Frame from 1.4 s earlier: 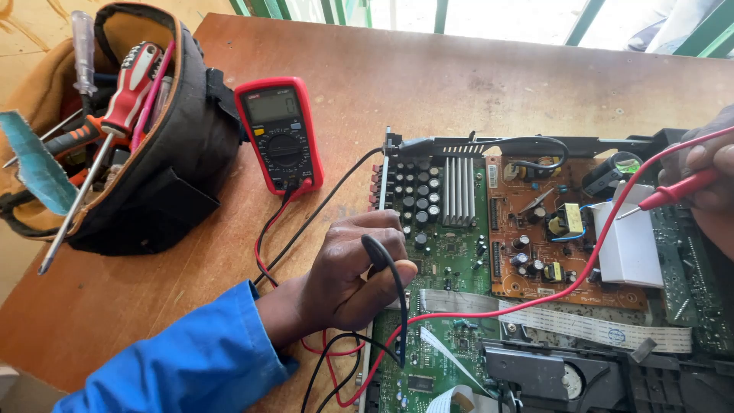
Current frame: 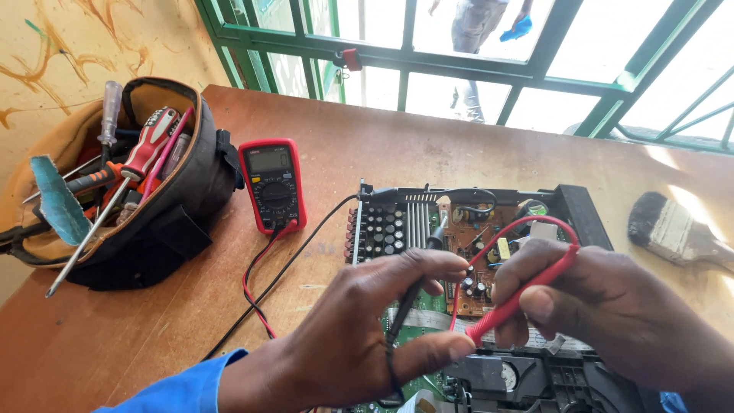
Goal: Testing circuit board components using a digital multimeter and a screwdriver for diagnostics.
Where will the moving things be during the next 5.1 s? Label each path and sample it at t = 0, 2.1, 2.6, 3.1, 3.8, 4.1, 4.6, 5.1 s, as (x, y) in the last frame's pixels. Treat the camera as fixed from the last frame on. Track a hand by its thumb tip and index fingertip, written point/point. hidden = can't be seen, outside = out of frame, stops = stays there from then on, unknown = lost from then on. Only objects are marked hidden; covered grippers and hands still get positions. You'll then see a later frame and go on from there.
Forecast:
open DVD player with circuit boards: (487, 307) (484, 333) (480, 340) (462, 360) (458, 363) (445, 358) (439, 356) (439, 356)
red multimeter probe: (514, 303) (522, 62) hidden hidden (685, 391) (681, 375) (676, 346) (690, 341)
black multimeter probe: (415, 285) hidden hidden hidden (695, 300) (657, 279) (607, 258) (618, 252)
red digital multimeter: (273, 186) (273, 186) (273, 186) (273, 186) (342, 150) (323, 151) (291, 160) (281, 165)
left hand: (462, 344)/(465, 267) outside (332, 396)/(279, 404) (333, 297)/(277, 282) (341, 231)/(341, 220) (324, 239)/(342, 215) (329, 234)/(342, 217) (341, 241)/(344, 226)
right hand: (528, 296)/(501, 307) (548, 12)/(517, 23) unknown

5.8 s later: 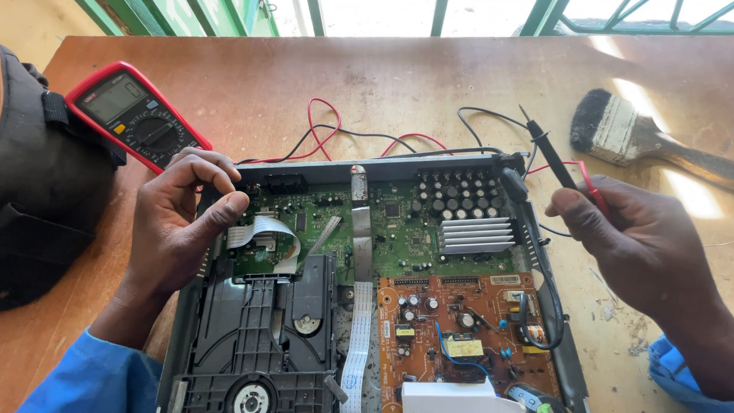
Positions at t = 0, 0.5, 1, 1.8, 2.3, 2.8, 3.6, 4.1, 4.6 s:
open DVD player with circuit boards: (369, 296) (374, 296) (379, 294) (385, 292) stops
red multimeter probe: (610, 218) (611, 221) (607, 233) (527, 303) (571, 244) (590, 219) (500, 271) (497, 283) (527, 252)
black multimeter probe: (552, 158) (588, 144) (546, 168) (434, 280) (317, 234) (324, 314) (333, 321) stops
left hand: (244, 196)/(229, 198) (254, 198)/(238, 204) (260, 198)/(240, 207) (372, 325)/(392, 250) (346, 265)/(334, 266) (350, 327)/(337, 325) (354, 325)/(333, 334) (348, 322)/(336, 330) (349, 324)/(331, 333)
right hand: (563, 196)/(554, 212) (557, 213)/(547, 193) (538, 230)/(542, 205) (465, 311)/(470, 275) unknown

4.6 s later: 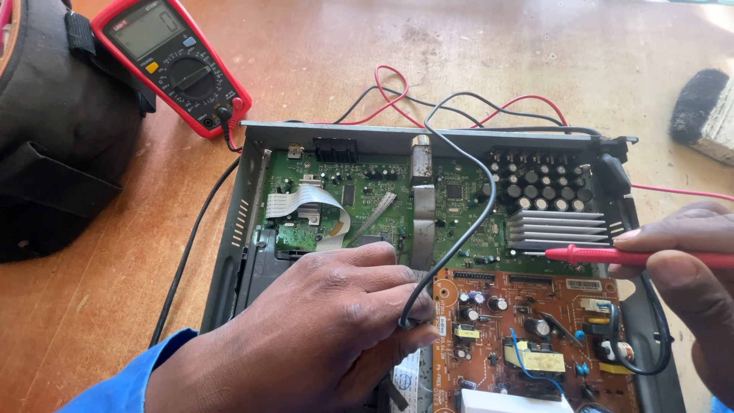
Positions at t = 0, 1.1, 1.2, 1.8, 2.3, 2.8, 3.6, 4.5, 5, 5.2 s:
red multimeter probe: (625, 257) (588, 280) (587, 285) (579, 285) (578, 283) (572, 276) (574, 287) (567, 292) (566, 295) (569, 288)
left hand: (434, 330)/(403, 335) (434, 330)/(403, 335) (433, 328)/(399, 333) (432, 330)/(398, 335) (430, 326)/(403, 335) (430, 334)/(380, 337) (432, 329)/(390, 335) (427, 323)/(407, 331) (430, 330)/(386, 336) (429, 328)/(386, 334)
right hand: (669, 253)/(627, 242) (603, 280)/(577, 262) (589, 287)/(571, 264) (575, 281)/(560, 267) (574, 275)/(558, 265) (582, 274)/(564, 266) (561, 284)/(554, 264) (564, 297)/(552, 270) (562, 303)/(552, 278) (567, 295)/(554, 276)

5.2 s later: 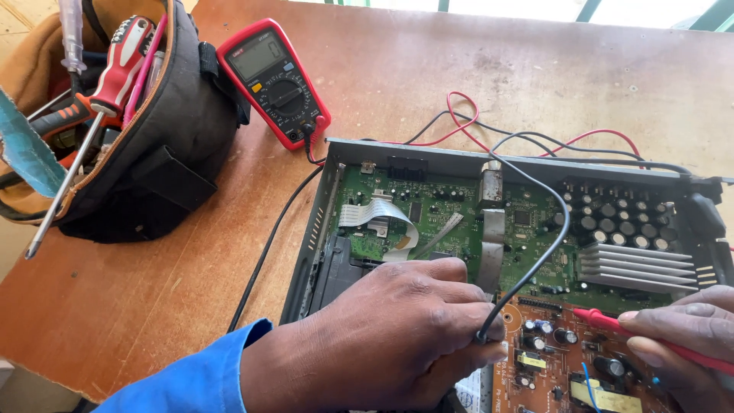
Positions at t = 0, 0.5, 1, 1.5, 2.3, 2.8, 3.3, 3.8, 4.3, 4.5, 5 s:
left hand: (505, 351)/(457, 351) (506, 343)/(478, 352) (507, 351)/(469, 355) (509, 351)/(485, 356) (510, 347)/(475, 349) (505, 345)/(466, 350) (502, 347)/(455, 351) stops
right hand: (640, 339)/(625, 317) (634, 336)/(623, 311) (631, 339)/(620, 318) (626, 339)/(617, 321) (625, 342)/(627, 317) (624, 345)/(625, 315) (622, 342)/(623, 315) (634, 343)/(626, 316) (622, 338)/(619, 313) (622, 341)/(624, 314) (625, 344)/(617, 314)

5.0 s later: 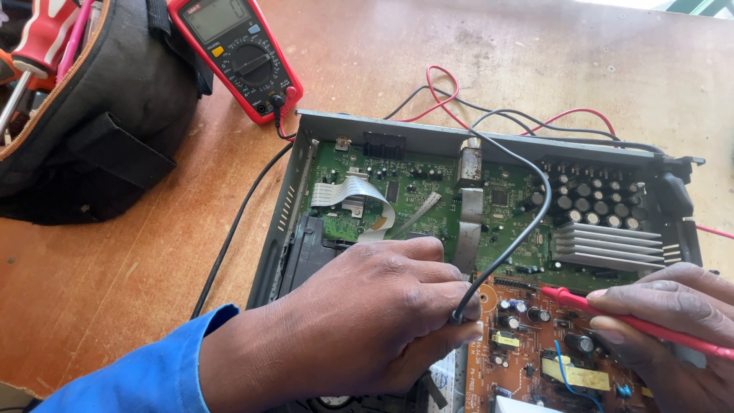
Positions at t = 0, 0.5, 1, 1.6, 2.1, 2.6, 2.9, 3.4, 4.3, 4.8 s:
right hand: (598, 321)/(591, 293) (596, 320)/(592, 296) (597, 321)/(593, 297) (596, 321)/(590, 293) (610, 324)/(596, 299) (610, 331)/(596, 304) (607, 329)/(596, 302) (596, 327)/(587, 296) stops

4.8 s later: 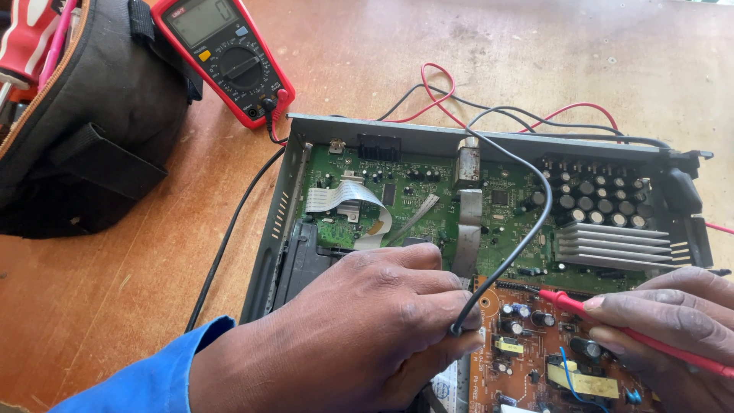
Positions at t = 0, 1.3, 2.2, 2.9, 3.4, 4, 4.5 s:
red multimeter probe: (611, 321) (611, 320) (601, 308) (604, 319) stops

